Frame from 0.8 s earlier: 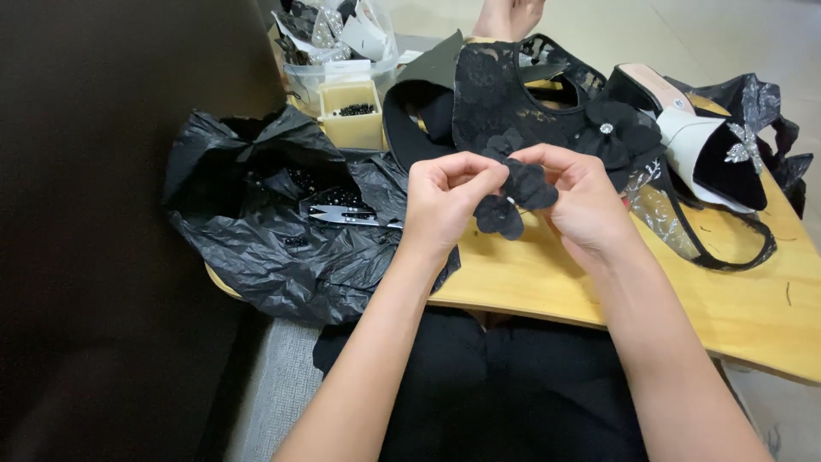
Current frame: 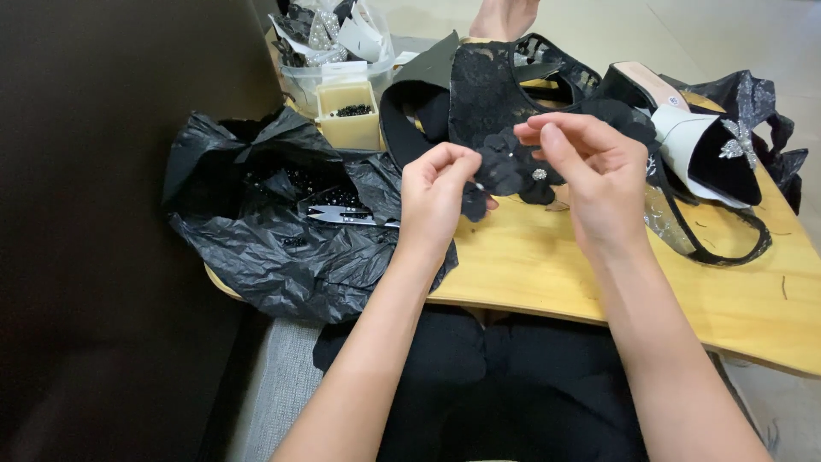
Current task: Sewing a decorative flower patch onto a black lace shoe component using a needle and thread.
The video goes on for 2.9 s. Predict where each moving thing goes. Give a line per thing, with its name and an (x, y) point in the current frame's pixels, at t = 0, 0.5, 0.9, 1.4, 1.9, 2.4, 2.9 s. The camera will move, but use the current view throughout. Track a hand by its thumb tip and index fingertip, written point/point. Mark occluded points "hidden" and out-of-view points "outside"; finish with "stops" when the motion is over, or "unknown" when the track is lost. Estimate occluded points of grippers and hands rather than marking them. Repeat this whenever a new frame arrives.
small black fabric flower: (485, 184) (493, 193) (499, 201) (499, 197) stops
left hand: (475, 158)/(487, 163) (492, 163)/(499, 173) (500, 180)/(506, 183) (499, 175)/(505, 173) (491, 172)/(498, 173) stops
right hand: (536, 130)/(532, 116) (489, 166)/(490, 152) (511, 145)/(504, 151) (496, 159)/(494, 158) (497, 153)/(508, 140) (501, 159)/(495, 158) (508, 143)/(508, 132)

